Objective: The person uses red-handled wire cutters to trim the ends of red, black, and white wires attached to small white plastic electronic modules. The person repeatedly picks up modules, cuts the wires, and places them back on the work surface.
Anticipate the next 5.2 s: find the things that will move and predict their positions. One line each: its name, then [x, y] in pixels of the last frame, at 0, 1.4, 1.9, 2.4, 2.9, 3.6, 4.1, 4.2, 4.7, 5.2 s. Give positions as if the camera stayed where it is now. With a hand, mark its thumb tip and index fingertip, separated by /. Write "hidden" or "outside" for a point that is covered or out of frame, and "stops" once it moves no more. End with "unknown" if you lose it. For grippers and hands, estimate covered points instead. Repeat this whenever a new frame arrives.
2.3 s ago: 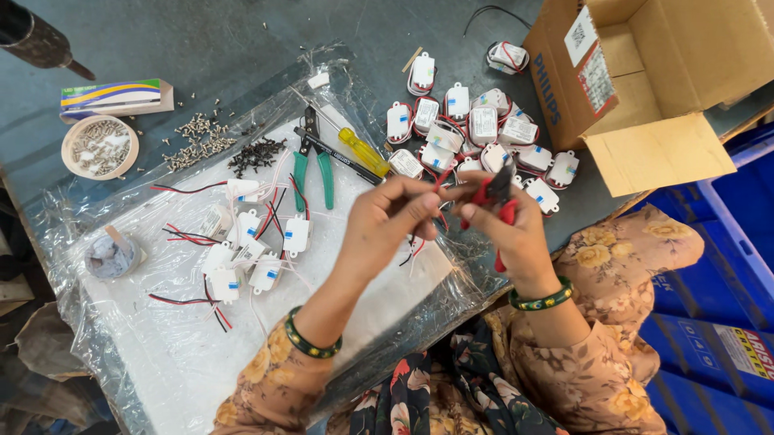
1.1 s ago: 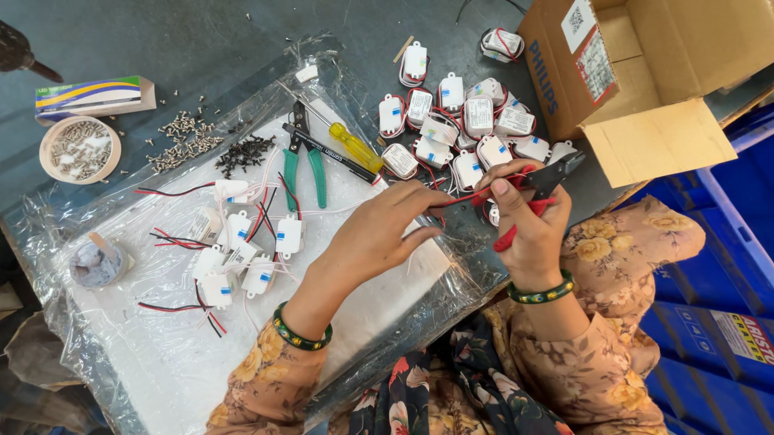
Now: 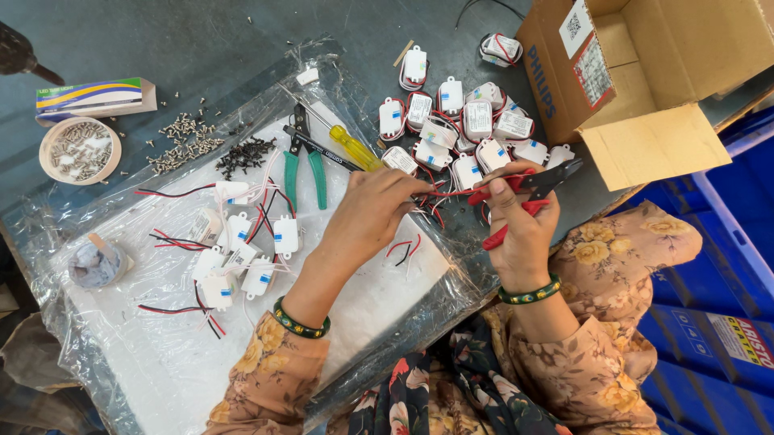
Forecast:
red-handled wire cutters: [527, 193] [503, 194] [507, 188] [511, 190] [511, 190] [504, 194] [501, 195] [502, 193] [504, 193] [498, 190]
left hand: [413, 209]/[427, 190] [427, 206]/[422, 198] [429, 215]/[422, 208] [433, 214]/[428, 206] [432, 215]/[427, 209] [439, 214]/[437, 205] [449, 212]/[447, 205] [449, 213]/[450, 205] [443, 194]/[455, 208] [451, 202]/[455, 211]
right hand: [497, 181]/[511, 168] [479, 183]/[480, 173] [477, 184]/[483, 159] [487, 177]/[492, 170] [490, 175]/[489, 171] [478, 183]/[486, 177] [471, 190]/[480, 174] [474, 190]/[482, 174] [464, 190]/[480, 179] [463, 190]/[475, 179]

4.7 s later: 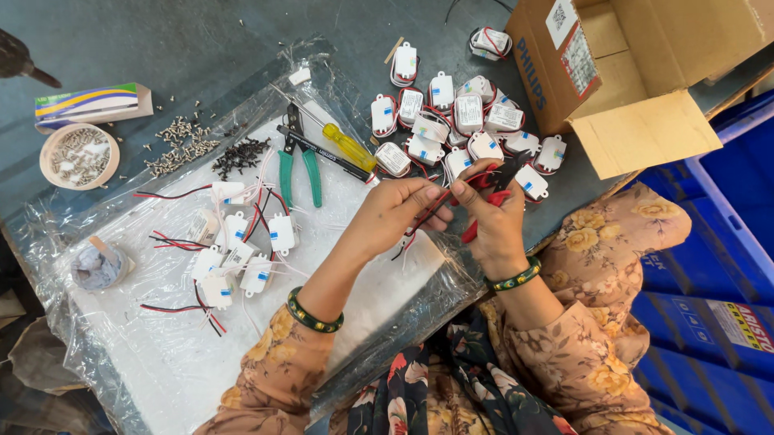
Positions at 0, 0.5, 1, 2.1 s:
red-handled wire cutters: [497, 186] [491, 183] [515, 178] [460, 221]
left hand: [436, 189]/[449, 203] [444, 197]/[449, 206] [441, 198]/[444, 196] [431, 194]/[429, 192]
right hand: [457, 185]/[473, 173] [456, 185]/[468, 174] [483, 174]/[490, 164] [440, 232]/[448, 203]

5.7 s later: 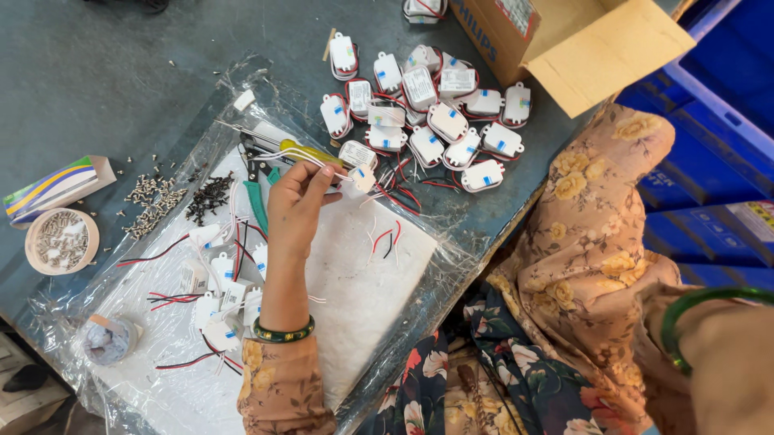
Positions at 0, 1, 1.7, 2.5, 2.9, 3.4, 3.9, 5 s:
red-handled wire cutters: hidden [465, 179] [463, 181] [422, 215] [415, 218] [411, 223] [413, 224] [413, 212]
white plastic module with wires: [360, 180] [365, 263] [361, 259] [357, 254] [355, 254] hidden hidden [340, 239]
left hand: [329, 169]/[336, 173] [379, 221]/[385, 233] [391, 213]/[407, 219] [352, 203]/[365, 206] [361, 210]/[372, 212] [365, 216]/[370, 214] [364, 216]/[369, 213] [334, 180]/[351, 177]

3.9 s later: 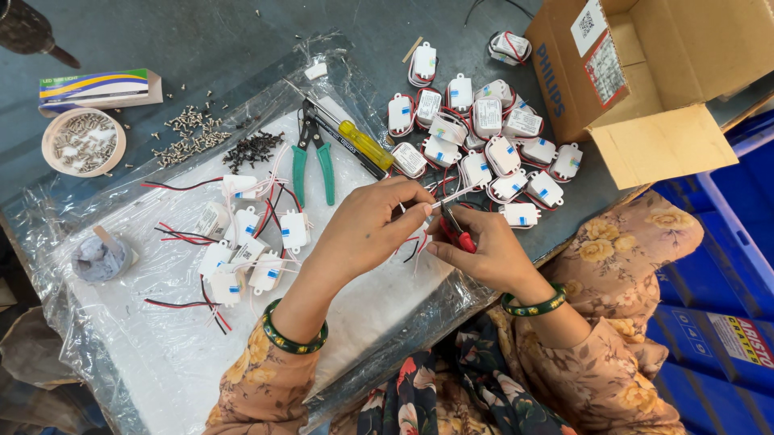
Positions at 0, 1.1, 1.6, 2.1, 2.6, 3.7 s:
red-handled wire cutters: [456, 230] [456, 219] [459, 222] [465, 221] [460, 224] [473, 235]
white plastic module with wires: hidden [374, 226] [317, 216] [250, 205] [247, 216] [247, 216]
left hand: [426, 209]/[427, 208] [395, 167]/[407, 169] [382, 221]/[362, 188] [249, 210]/[229, 186] [112, 284]/[93, 265] [398, 167]/[390, 158]
right hand: [432, 248]/[436, 233] [434, 233]/[436, 235] [442, 231]/[440, 233] [443, 234]/[439, 233] [438, 238]/[433, 237] [454, 240]/[445, 242]

